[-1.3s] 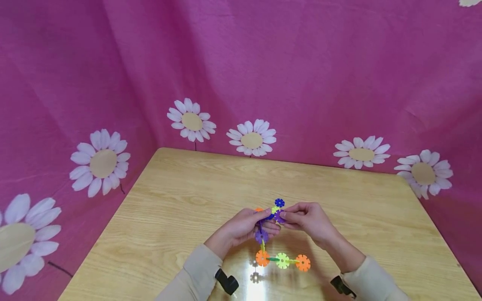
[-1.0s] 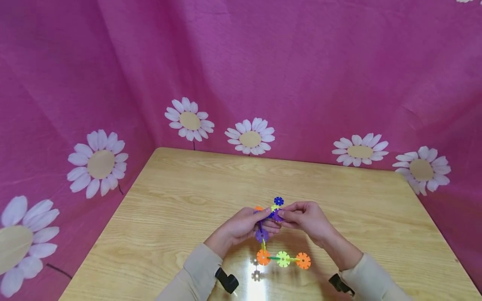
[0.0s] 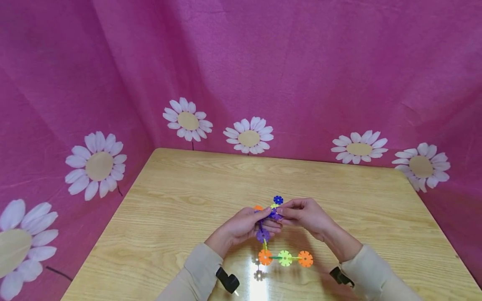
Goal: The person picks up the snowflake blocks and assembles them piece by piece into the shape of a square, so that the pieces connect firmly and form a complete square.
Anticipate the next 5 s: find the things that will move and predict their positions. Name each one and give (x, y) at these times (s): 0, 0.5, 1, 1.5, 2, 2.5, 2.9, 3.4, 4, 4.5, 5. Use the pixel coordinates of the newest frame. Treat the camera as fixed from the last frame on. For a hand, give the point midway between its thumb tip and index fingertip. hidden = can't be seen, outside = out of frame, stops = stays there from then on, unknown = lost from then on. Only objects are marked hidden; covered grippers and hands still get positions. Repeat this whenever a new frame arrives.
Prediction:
yellow-green snowflake block: (274, 207) (274, 207) (274, 207) (275, 207) (276, 207) (277, 207) (283, 203) (284, 205) (284, 210) stops

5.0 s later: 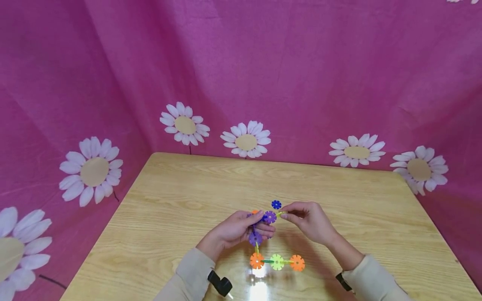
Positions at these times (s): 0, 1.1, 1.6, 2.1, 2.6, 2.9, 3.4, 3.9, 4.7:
blue snowflake block: (276, 204) (276, 204) (276, 204) (276, 204) (276, 204) (276, 204) (277, 204) (278, 209) (285, 211)
right hand: (282, 212) (279, 212) (277, 214) (276, 212) (280, 200) (275, 202) (277, 203) (281, 205) (287, 205)

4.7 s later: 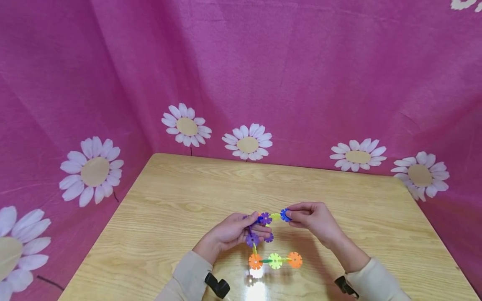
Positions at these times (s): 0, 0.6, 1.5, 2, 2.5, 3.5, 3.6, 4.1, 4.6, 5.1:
multicolored snowflake block frame: (254, 250) (254, 251) (253, 250) (251, 249) (254, 248) (253, 248) (253, 248) (257, 248) (262, 267) (262, 270)
purple snowflake block: (266, 218) (265, 219) (264, 217) (261, 215) (260, 213) (259, 214) (259, 214) (261, 215) (259, 229) (255, 233)
yellow-green snowflake block: (275, 215) (274, 218) (273, 215) (269, 213) (269, 211) (268, 210) (267, 211) (270, 212) (266, 221) (261, 224)
blue snowflake block: (286, 215) (284, 219) (281, 214) (277, 211) (277, 208) (276, 208) (275, 209) (278, 211) (272, 218) (267, 219)
yellow-green snowflake block: (267, 226) hidden hidden hidden hidden (267, 220) (269, 217) (281, 200) (273, 206) (267, 206)
right hand: (288, 209) (287, 214) (283, 207) (270, 222) (269, 223) (270, 220) (273, 216) (281, 201) (275, 209) (269, 209)

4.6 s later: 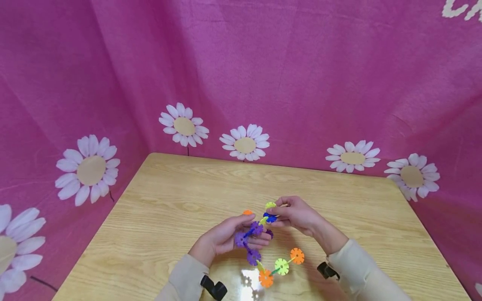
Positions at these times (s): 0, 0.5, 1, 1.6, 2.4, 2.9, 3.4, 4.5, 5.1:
purple snowflake block: (256, 228) (252, 232) (249, 230) (249, 229) (246, 228) (248, 231) (239, 229) (241, 227) (245, 230)
yellow-green snowflake block: (263, 221) (258, 223) (252, 220) (252, 220) (248, 219) (249, 223) (242, 219) (242, 218) (246, 221)
blue snowflake block: (270, 217) (264, 218) (258, 213) (256, 212) (254, 212) (251, 211) (246, 214) (247, 213) (249, 208)
yellow-green snowflake block: (270, 206) (264, 206) (266, 208) (265, 212) (260, 213) (261, 215) (253, 211) (254, 211) (259, 212)
purple snowflake block: (270, 233) (270, 233) (270, 233) (270, 233) (270, 233) (270, 233) (270, 233) (281, 204) (271, 214)
left hand: (265, 220) (270, 217) (263, 214) (262, 209) (261, 209) (267, 212) (259, 208) (259, 207) (264, 208)
right hand: (273, 208) (266, 208) (269, 205) (269, 212) (264, 215) (264, 215) (280, 206) (282, 201) (272, 208)

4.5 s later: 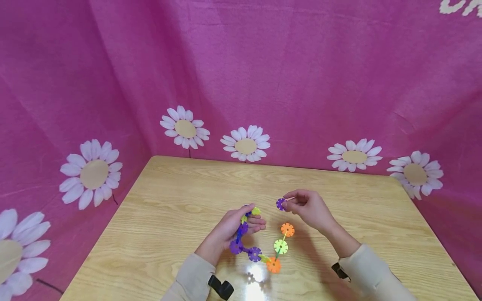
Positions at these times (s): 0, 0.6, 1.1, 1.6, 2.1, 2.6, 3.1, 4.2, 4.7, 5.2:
purple snowflake block: (282, 204) (270, 213) (269, 215) (269, 216) (266, 215) (262, 215) stops
right hand: (284, 202) (274, 208) (272, 211) (272, 212) (275, 205) unknown

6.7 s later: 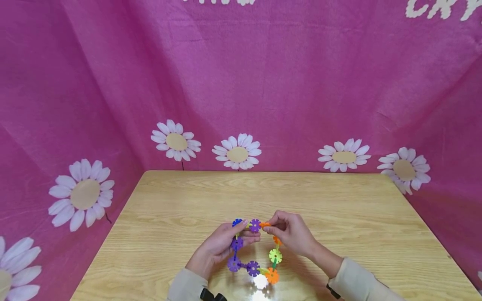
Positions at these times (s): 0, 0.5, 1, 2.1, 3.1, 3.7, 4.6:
multicolored snowflake block frame: (259, 270) (262, 270) (261, 269) (256, 268) (250, 262) (236, 243) (223, 218)
purple snowflake block: (237, 244) (238, 244) (238, 244) (234, 241) (228, 236) (213, 222) (197, 200)
yellow-green snowflake block: (237, 235) (237, 236) (237, 236) (234, 232) (228, 228) (214, 213) (197, 192)
blue snowflake block: (236, 223) (237, 224) (237, 223) (234, 220) (233, 222) (217, 208) (201, 186)
yellow-green snowflake block: (248, 225) (248, 226) (248, 225) (243, 224) (239, 219) (223, 204) (207, 181)
purple snowflake block: (255, 225) (256, 226) (255, 226) (252, 223) (246, 219) (230, 203) (214, 179)
orange snowflake block: (265, 224) (265, 225) (264, 226) (261, 223) (255, 219) (239, 202) (223, 176)
left hand: (255, 223) (255, 224) (255, 223) (250, 219) (244, 214) (229, 199) (215, 179)
right hand: (268, 226) (269, 226) (266, 226) (266, 217) (239, 229) (246, 219) (307, 221)

